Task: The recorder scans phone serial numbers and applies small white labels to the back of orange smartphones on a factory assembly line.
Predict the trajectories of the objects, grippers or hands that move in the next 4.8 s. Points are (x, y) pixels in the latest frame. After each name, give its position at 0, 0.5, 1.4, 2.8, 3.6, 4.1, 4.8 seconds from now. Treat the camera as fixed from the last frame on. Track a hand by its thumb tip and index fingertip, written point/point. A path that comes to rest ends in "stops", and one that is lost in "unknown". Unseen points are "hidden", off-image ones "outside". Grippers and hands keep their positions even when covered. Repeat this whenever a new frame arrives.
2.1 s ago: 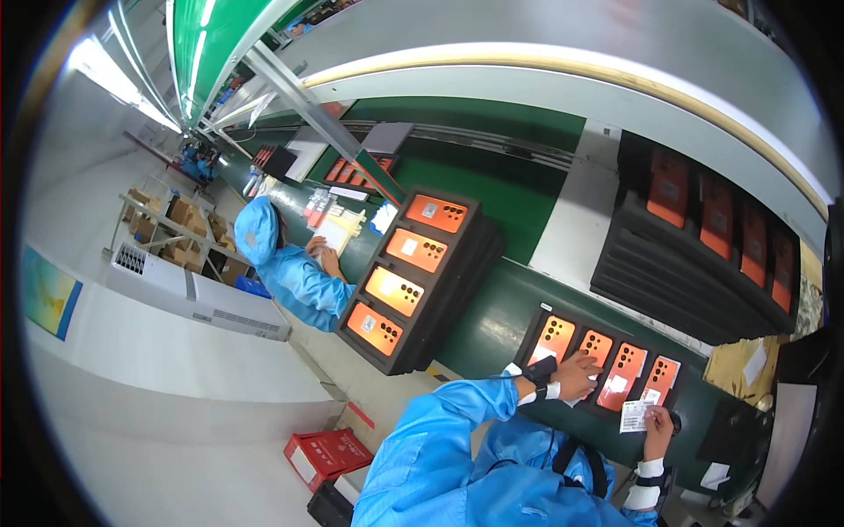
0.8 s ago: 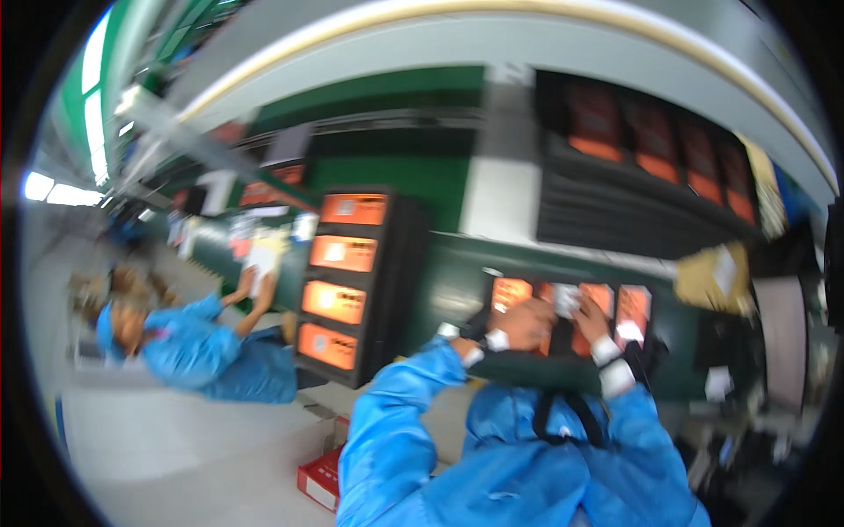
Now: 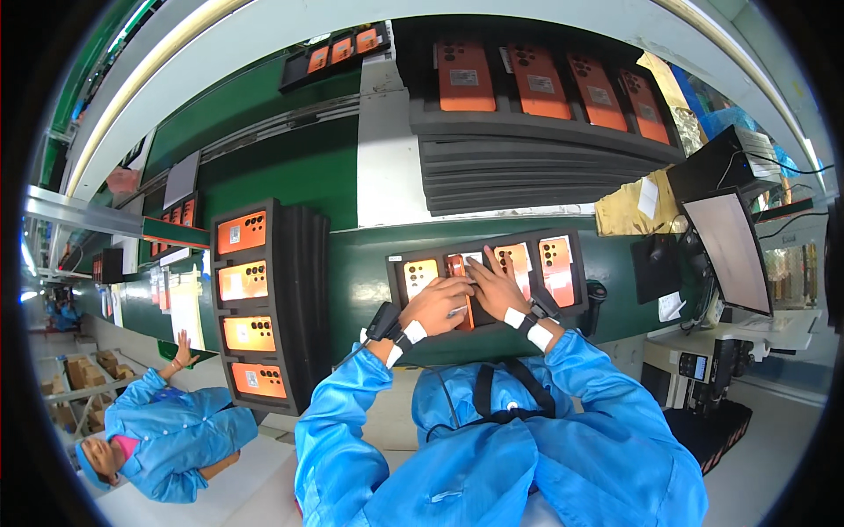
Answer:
white barcode label: hidden (471, 351) (465, 338) (499, 301) (480, 289) (424, 278) hidden
left hand: (464, 312)/(465, 306) (477, 342)/(473, 337) (461, 345)/(462, 335) (438, 319)/(445, 314) (437, 312)/(437, 307) (421, 314)/(421, 310) (395, 320)/(381, 306)
right hand: (476, 288)/(469, 267) (481, 346)/(485, 341) (481, 336)/(479, 329) (515, 302)/(517, 291) (494, 292)/(499, 277) (441, 280)/(442, 256) (571, 283)/(582, 267)

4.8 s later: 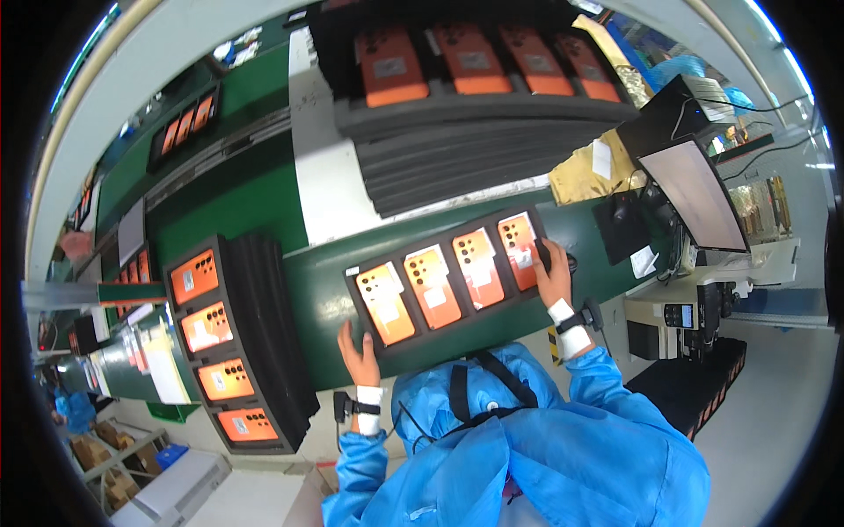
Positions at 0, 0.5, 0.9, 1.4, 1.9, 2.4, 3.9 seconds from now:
black foam tray of orange phones: (454, 278) (451, 278) (466, 294) (541, 95) (500, 58) (497, 49) (497, 49)
orange smartphone: (433, 286) (429, 287) (440, 306) (502, 86) (464, 50) stops
orange smartphone: (386, 303) (381, 304) (382, 321) (363, 94) (377, 64) (385, 58) (385, 58)
left hand: (366, 334)/(349, 322) (375, 337)/(366, 328) (365, 357)/(354, 344) (281, 176)/(285, 148) (321, 116)/(311, 115) (349, 115)/(329, 110) (355, 290)/(343, 285)
right hand: (539, 260)/(547, 242) (543, 270)/(550, 256) (572, 284)/(572, 266) (692, 155)/(670, 128) (629, 103)/(617, 101) (636, 102)/(617, 105) (514, 277)/(509, 280)

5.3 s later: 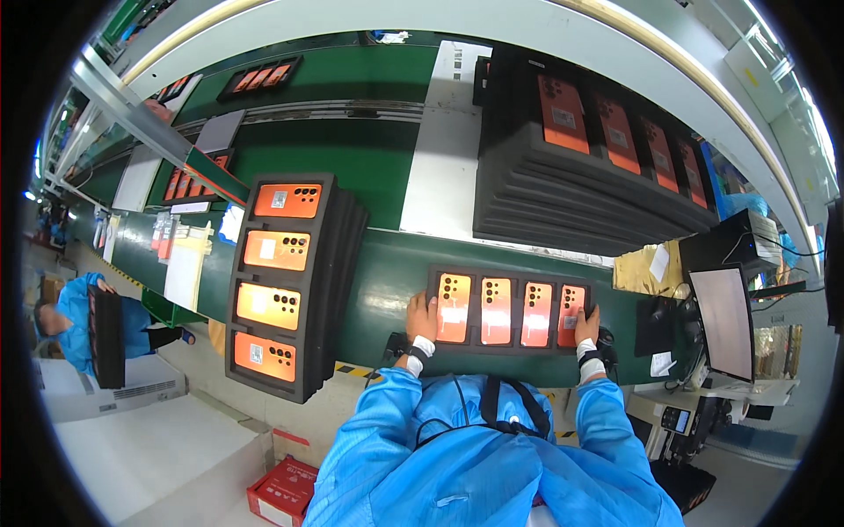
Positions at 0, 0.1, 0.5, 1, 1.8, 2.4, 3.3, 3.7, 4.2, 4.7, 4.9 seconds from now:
left hand: (433, 299)/(425, 290) (433, 299)/(425, 290) (425, 301)/(418, 293) (418, 311)/(410, 307) stops
right hand: (581, 306)/(599, 302) (581, 304)/(598, 302) (575, 313)/(592, 310) (573, 329)/(587, 323) stops

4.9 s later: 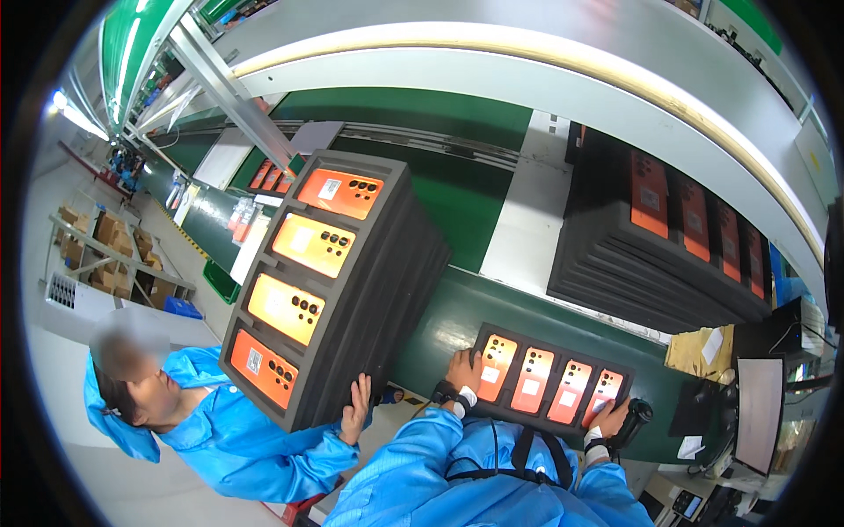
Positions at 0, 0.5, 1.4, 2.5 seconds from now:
left hand: (478, 353)/(470, 349) (480, 354)/(471, 348) (477, 354)/(471, 350) (460, 339)/(452, 337)

